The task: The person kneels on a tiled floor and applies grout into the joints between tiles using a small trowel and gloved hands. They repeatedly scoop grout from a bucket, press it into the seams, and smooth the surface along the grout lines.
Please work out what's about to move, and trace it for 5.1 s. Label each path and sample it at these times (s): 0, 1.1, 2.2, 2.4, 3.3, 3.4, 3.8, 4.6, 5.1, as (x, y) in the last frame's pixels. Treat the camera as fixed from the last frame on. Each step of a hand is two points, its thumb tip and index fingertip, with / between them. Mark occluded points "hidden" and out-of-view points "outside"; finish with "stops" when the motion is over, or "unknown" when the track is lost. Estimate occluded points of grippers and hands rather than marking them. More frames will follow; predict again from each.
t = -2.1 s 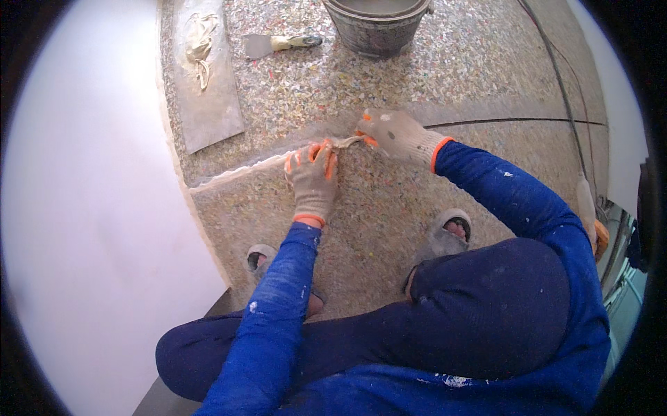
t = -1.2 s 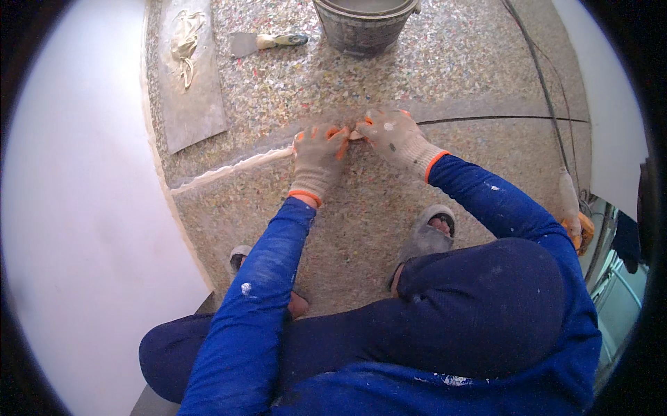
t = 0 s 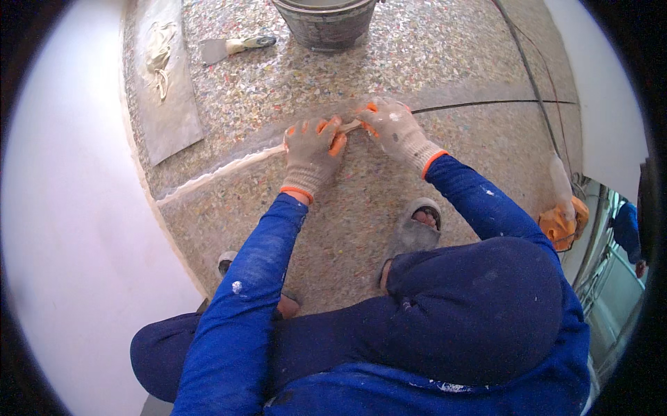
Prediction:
strip of cream grout putty: (350, 126) (375, 119) (388, 116) (392, 115) (409, 110) (410, 111) (410, 109) (362, 121) (365, 121)
left hand: (341, 138)/(338, 124) (365, 131)/(362, 117) (379, 127)/(379, 112) (374, 132)/(375, 119) (395, 125)/(394, 113) (396, 123)/(395, 112) (387, 126)/(389, 112) (359, 169)/(344, 128) (369, 155)/(360, 119)
right hand: (372, 128)/(362, 113) (386, 125)/(378, 113) (396, 125)/(390, 114) (401, 122)/(396, 111) (414, 119)/(413, 109) (414, 120)/(411, 109) (416, 114)/(418, 109) (375, 151)/(384, 115) (375, 149)/(376, 117)

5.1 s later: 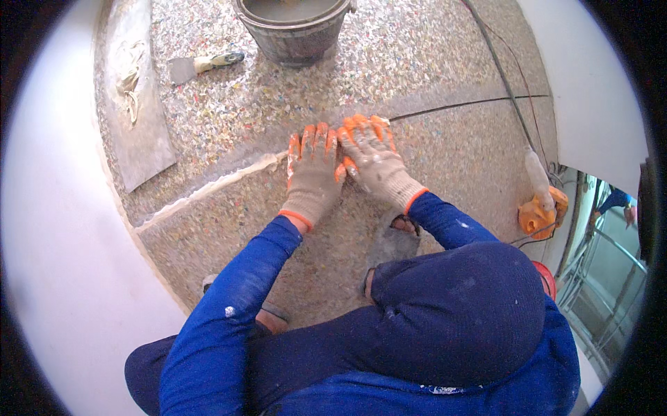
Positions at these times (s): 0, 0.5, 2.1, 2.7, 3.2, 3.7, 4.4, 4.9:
left hand: (343, 167)/(332, 132) (320, 179)/(304, 143) (316, 181)/(296, 144) (302, 184)/(271, 159) (306, 185)/(273, 166) (326, 186)/(295, 161) (288, 179)/(261, 158) (346, 182)/(334, 146)
right hand: (348, 161)/(348, 128) (363, 160)/(367, 127) (370, 172)/(362, 144) (308, 186)/(301, 153) (295, 171)/(277, 147) (335, 169)/(317, 147) (300, 187)/(285, 156) (362, 173)/(352, 145)

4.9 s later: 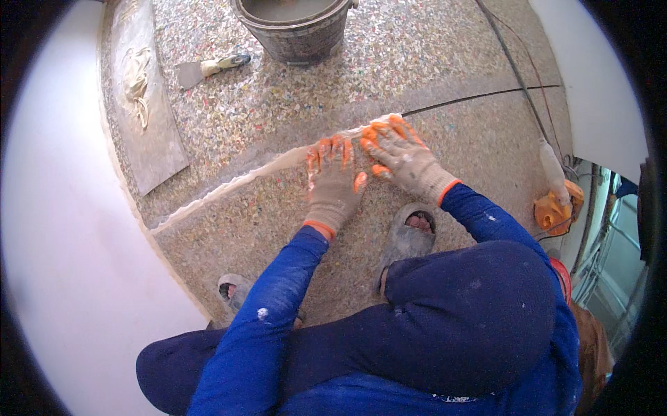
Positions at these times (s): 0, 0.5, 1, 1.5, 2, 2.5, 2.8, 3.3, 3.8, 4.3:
left hand: (359, 179)/(346, 143) (338, 186)/(330, 153) (335, 166)/(326, 136) (343, 158)/(346, 131) (347, 145)/(349, 130) (337, 131)/(338, 115) (177, 124)/(182, 111) (146, 178)/(148, 172) (143, 186)/(145, 180) (144, 180)/(145, 175)
right hand: (375, 170)/(364, 142) (363, 176)/(347, 154) (352, 172)/(342, 143) (381, 148)/(372, 123) (372, 135)/(368, 124) (372, 132)/(363, 120) (379, 138)/(374, 121) (387, 158)/(387, 122) (385, 167)/(385, 134) (349, 193)/(336, 165)

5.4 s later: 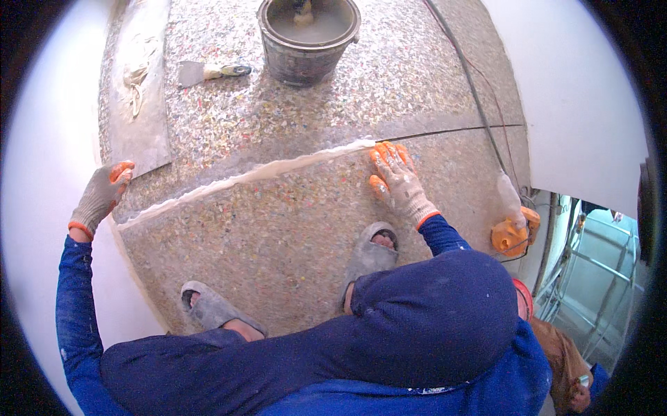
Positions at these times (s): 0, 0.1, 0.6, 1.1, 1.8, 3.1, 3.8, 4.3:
left hand: (128, 172)/(129, 167) (132, 172)/(132, 166) (132, 188)/(133, 184) (190, 205)/(171, 205) (261, 176)/(227, 191) (280, 175)/(243, 179) (329, 171)/(293, 160) (377, 171)/(353, 141)
right hand: (374, 180)/(375, 154) (374, 178)/(375, 152) (327, 191)/(326, 155) (263, 215)/(245, 188) outside (279, 8)/outside outside/(288, 5) outside/(334, 6)

